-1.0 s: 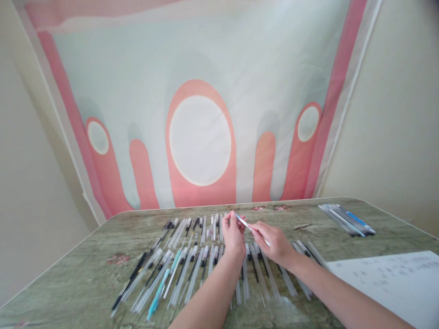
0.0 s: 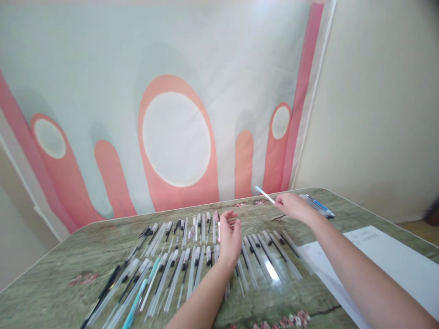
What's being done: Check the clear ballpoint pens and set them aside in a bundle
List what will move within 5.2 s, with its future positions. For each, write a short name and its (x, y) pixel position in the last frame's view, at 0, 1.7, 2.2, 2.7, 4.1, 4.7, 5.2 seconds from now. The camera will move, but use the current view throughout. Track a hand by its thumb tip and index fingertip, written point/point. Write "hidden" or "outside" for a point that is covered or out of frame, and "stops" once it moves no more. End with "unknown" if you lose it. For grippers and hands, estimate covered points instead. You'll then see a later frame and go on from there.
white pen with blue tip: (270, 199) (303, 206) (305, 210) stops
clear ballpoint pen: (295, 249) (295, 249) (295, 249) (298, 243) (289, 250) (282, 214) (278, 217)
left hand: (238, 220)/(233, 213) (252, 232)/(252, 223) (246, 228)/(246, 220) (247, 229)/(247, 221) (279, 237)/(274, 237) (258, 253)/(258, 251) (259, 257)/(262, 253)
right hand: (277, 205)/(279, 209) (290, 209)/(294, 210) (284, 238)/(281, 220) (296, 242)/(291, 226) (276, 243)/(279, 251) (275, 203)/(271, 210) (274, 208)/(270, 214)

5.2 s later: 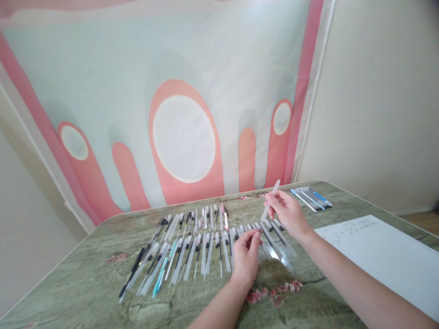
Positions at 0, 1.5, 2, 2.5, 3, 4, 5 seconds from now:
clear ballpoint pen: (270, 200) (222, 222) (223, 224) (235, 216) (233, 225) (234, 227) (230, 224)
left hand: (259, 235)/(262, 234) (224, 222)/(229, 223) (224, 222)/(228, 224) (239, 224)/(244, 222) (245, 230)/(247, 226) (248, 233)/(249, 229) (244, 229)/(244, 225)
right hand: (270, 196)/(268, 201) (241, 255)/(238, 242) (241, 250)/(237, 251) (246, 236)/(245, 233) (253, 231)/(252, 230) (254, 235)/(259, 241) (265, 220)/(270, 226)

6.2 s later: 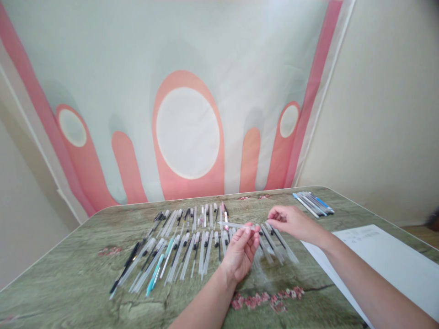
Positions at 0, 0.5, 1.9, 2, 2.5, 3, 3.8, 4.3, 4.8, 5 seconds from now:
right hand: (270, 221)/(272, 223) (259, 232)/(257, 233) (253, 230)/(253, 231) (255, 229)/(254, 232) (255, 228)/(256, 234) (255, 227)/(256, 230) (254, 227)/(257, 237) (254, 230)/(257, 237) (255, 229)/(258, 241) (256, 233)/(260, 236)

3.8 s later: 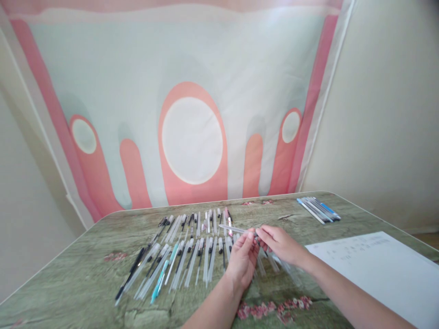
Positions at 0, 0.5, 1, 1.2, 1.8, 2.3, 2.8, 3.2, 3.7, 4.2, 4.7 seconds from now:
clear ballpoint pen: (238, 229) (238, 230) (238, 231) (238, 232) (238, 230) (238, 230) (239, 229) (254, 231) (299, 238) (350, 261) (355, 305)
white paper sheet with scribbles: (380, 279) (380, 279) (380, 279) (380, 279) (380, 279) (364, 278) (370, 295) (379, 311) outside outside outside
left hand: (252, 236)/(253, 231) (253, 237)/(254, 231) (253, 236)/(256, 233) (254, 238)/(255, 232) (254, 236)/(259, 234) (253, 236)/(258, 234) (253, 236)/(255, 233) (260, 239)/(264, 240) (328, 305)/(331, 302) outside outside
right hand: (258, 232)/(261, 243) (258, 236)/(262, 243) (260, 235)/(263, 247) (261, 239)/(265, 242) (259, 232)/(263, 248) (258, 231)/(262, 246) (257, 233)/(262, 245) (267, 231)/(253, 219) (293, 240)/(286, 239) (342, 263)/(328, 257) (348, 319)/(330, 289)

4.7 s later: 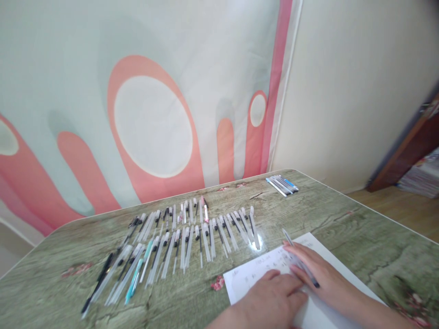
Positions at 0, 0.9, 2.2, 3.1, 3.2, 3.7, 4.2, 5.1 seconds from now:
clear ballpoint pen: (300, 258) (300, 259) (296, 232) (294, 238) (294, 238) (294, 238) (295, 227) (262, 204)
left hand: outside/(309, 304) outside/(309, 295) (285, 287)/(275, 265) (282, 277)/(272, 271) (282, 277)/(272, 272) (281, 276)/(271, 271) (281, 279)/(272, 270) (278, 277)/(269, 272)
right hand: (296, 268)/(285, 250) (297, 268)/(284, 252) (278, 233)/(276, 236) (277, 241)/(281, 247) (276, 242)/(281, 247) (277, 241)/(282, 246) (277, 228)/(280, 235) (254, 204)/(253, 201)

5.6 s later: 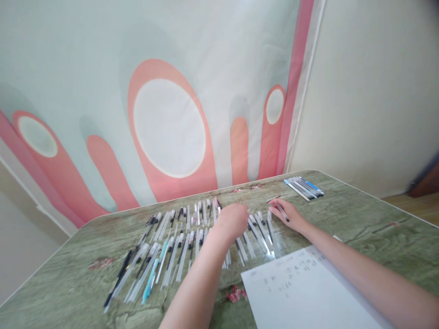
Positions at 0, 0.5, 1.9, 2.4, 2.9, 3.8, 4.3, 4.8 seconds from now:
clear ballpoint pen: (281, 210) (279, 211) (286, 214) (294, 217) (296, 217) (265, 207) (269, 214) (270, 215)
left hand: (250, 214)/(247, 216) (249, 222)/(248, 222) (254, 199)/(257, 205) (255, 198)/(258, 204) (259, 198)/(263, 204) (256, 196)/(243, 184) (269, 203)/(247, 189) (269, 204)/(251, 191)
right hand: (272, 210)/(271, 206) (269, 214)/(269, 206) (273, 206)/(268, 197) (282, 205)/(269, 204) (284, 205)/(271, 204) (272, 214)/(270, 209) (274, 221)/(271, 215) (277, 223)/(272, 219)

